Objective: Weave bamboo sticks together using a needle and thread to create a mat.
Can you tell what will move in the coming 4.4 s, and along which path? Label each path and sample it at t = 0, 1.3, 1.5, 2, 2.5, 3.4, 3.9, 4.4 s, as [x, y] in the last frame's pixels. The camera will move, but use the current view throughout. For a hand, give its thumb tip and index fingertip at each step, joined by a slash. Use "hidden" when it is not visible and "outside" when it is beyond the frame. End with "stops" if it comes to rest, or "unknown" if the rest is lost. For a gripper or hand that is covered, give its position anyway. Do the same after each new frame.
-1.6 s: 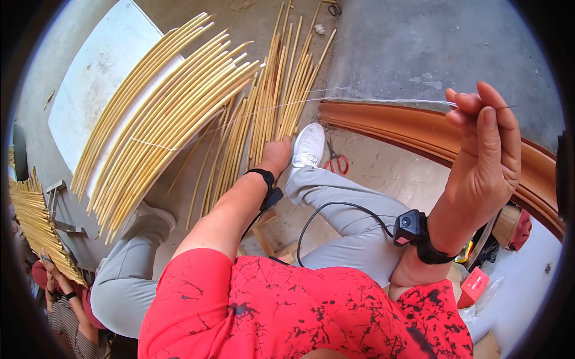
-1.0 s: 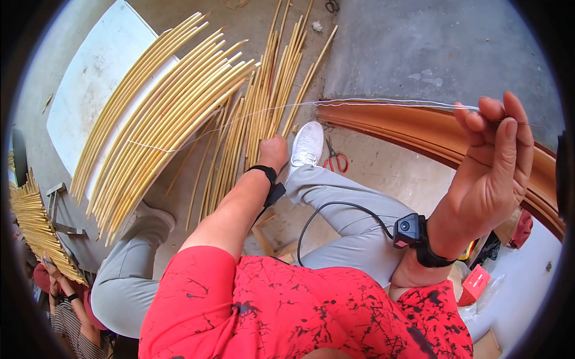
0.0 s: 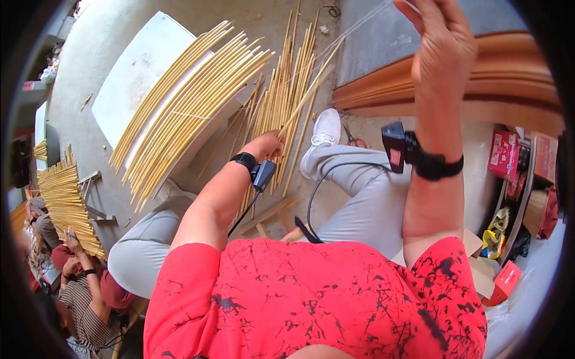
needle with white thread: [400, 3] outside hidden [177, 85] [181, 107] [178, 141] stops
bamboo stick: [286, 128] [163, 109] [167, 104] [170, 108] stops
left hand: [281, 143]/[282, 143] [148, 126]/[150, 122] [152, 119]/[152, 115] [165, 109]/[161, 105] [166, 109]/[162, 105] [168, 108]/[164, 106] [164, 111]/[161, 110] [163, 112]/[162, 110]

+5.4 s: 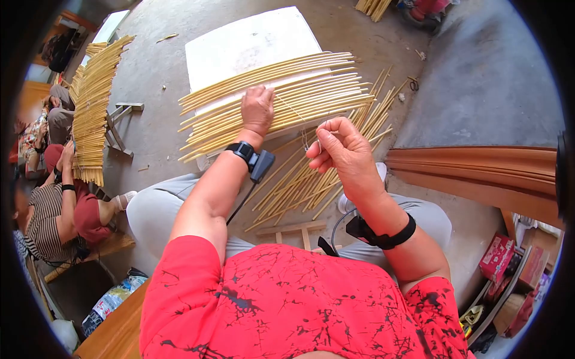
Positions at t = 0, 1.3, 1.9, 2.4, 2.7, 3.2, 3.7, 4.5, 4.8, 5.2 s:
needle with white thread: [323, 130] [331, 125] [330, 129] [339, 120] [340, 115] [335, 124] [323, 129] [303, 143] stops
bamboo stick: [270, 92] [270, 92] [270, 92] [264, 92] [266, 91] [265, 89] [261, 83] [293, 114] stops
left hand: [275, 93]/[273, 88] [286, 115]/[273, 96] [287, 115]/[273, 95] [267, 92]/[265, 90] [268, 90]/[267, 90] [270, 89]/[266, 90] [269, 82]/[265, 79] [292, 119]/[285, 118] stops
right hand: [323, 129]/[319, 131] [331, 122]/[327, 124] [330, 125]/[326, 128] [339, 118]/[335, 120] [338, 118]/[333, 121] [336, 122]/[330, 125] [328, 125]/[320, 126] [311, 143]/[304, 144] stops

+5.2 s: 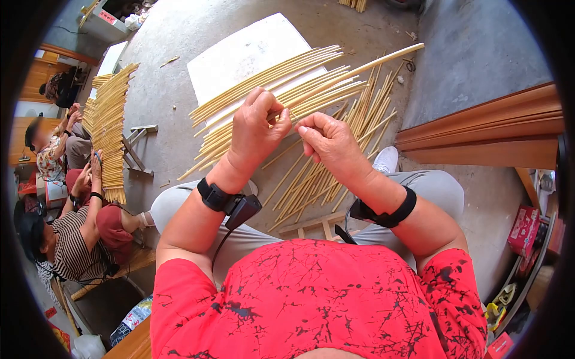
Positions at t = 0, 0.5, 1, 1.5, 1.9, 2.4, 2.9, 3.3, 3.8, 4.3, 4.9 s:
needle with white thread: [296, 125] [297, 125] [299, 125] [302, 122] [297, 120] [285, 125] [530, 141] hidden hidden hidden [521, 135]
bamboo stick: [287, 107] [292, 111] [298, 119] [291, 111] [293, 120] [289, 161] [266, 92] [265, 95] stops
left hand: [281, 108]/[276, 107] [285, 112]/[279, 112] [291, 121]/[286, 121] [287, 115]/[286, 113] [293, 123]/[290, 121] [299, 154]/[296, 155] [268, 93]/[264, 92] [265, 96]/[263, 96] [266, 98]/[264, 97] [263, 96]/[266, 95] [259, 89]/[259, 88]
right hand: [301, 126]/[297, 130] [299, 128]/[296, 131] [303, 126]/[298, 132] [313, 122]/[312, 115] [302, 122]/[307, 114] [292, 116]/[299, 117] [552, 159]/[536, 141] unknown

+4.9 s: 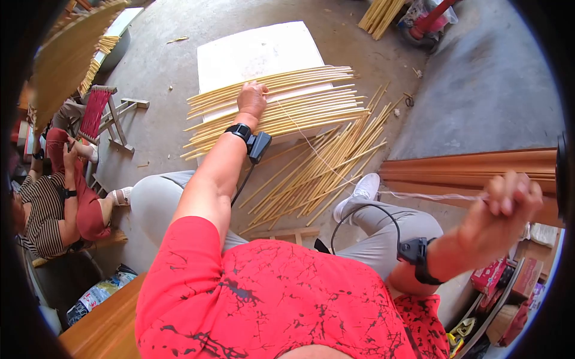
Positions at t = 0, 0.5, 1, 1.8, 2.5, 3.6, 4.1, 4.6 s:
needle with white thread: [508, 193] [423, 124] [321, 134] [310, 137] stops
bamboo stick: hidden [267, 90] [293, 100] [302, 113] [301, 114] [306, 120] [307, 122] [309, 130]
left hand: [265, 92]/[266, 90] [269, 90]/[267, 89] [285, 99]/[281, 97] [296, 113]/[291, 112] [298, 116]/[290, 116] [299, 121]/[295, 121] [300, 123]/[295, 124] [304, 132]/[302, 131]
right hand: [540, 203]/[528, 202] [437, 113]/[432, 110] [322, 131]/[319, 134] [316, 137]/[314, 140] [314, 138]/[312, 141] [311, 138]/[306, 143] [312, 138]/[310, 144] [314, 135]/[310, 139]

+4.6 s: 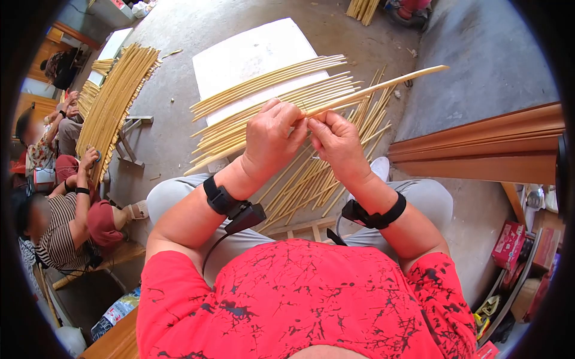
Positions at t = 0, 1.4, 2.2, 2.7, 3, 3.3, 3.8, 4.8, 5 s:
needle with white thread: [306, 118] [315, 121] [300, 124] [385, 55] [424, 99] [483, 116] [547, 187] hidden [549, 213]
bamboo stick: [306, 114] [305, 127] [291, 127] [288, 124] [287, 84] [270, 86] [266, 88] [272, 94] [271, 93]
left hand: [302, 117]/[299, 115] [308, 128]/[305, 128] [293, 129]/[293, 128] [289, 126]/[287, 128] [284, 85]/[281, 84] [274, 81]/[278, 82] [265, 85]/[264, 85] [269, 93]/[273, 92] [270, 94]/[273, 93]
right hand: [312, 118]/[309, 123] [317, 121]/[322, 115] [306, 121]/[310, 118] [370, 57]/[366, 57] [420, 92]/[422, 91] [494, 114]/[486, 106] unknown

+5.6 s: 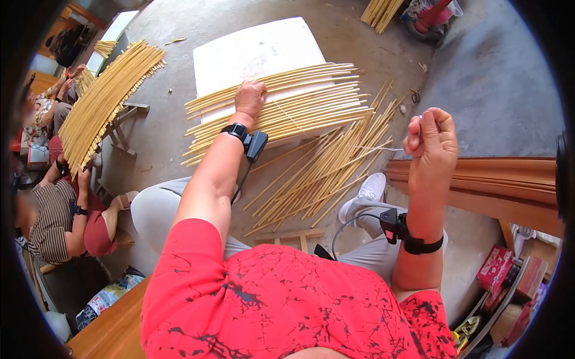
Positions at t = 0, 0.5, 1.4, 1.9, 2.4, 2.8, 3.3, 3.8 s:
needle with white thread: [424, 118] [373, 109] [317, 139] [317, 146] [317, 148] stops
bamboo stick: [266, 88] [280, 77] [308, 113] [312, 120] [314, 123] [316, 128] [318, 135] [319, 136]
left hand: [264, 90]/[265, 89] [279, 76]/[276, 74] [302, 115]/[297, 116] [304, 122]/[300, 123] [307, 126]/[302, 126] [311, 130]/[305, 132] [313, 137]/[306, 140] [314, 138]/[309, 139]
right hand: [431, 111]/[429, 110] [375, 110]/[371, 109] [323, 142]/[320, 142] [324, 148]/[320, 150] [325, 150]/[321, 153] stops

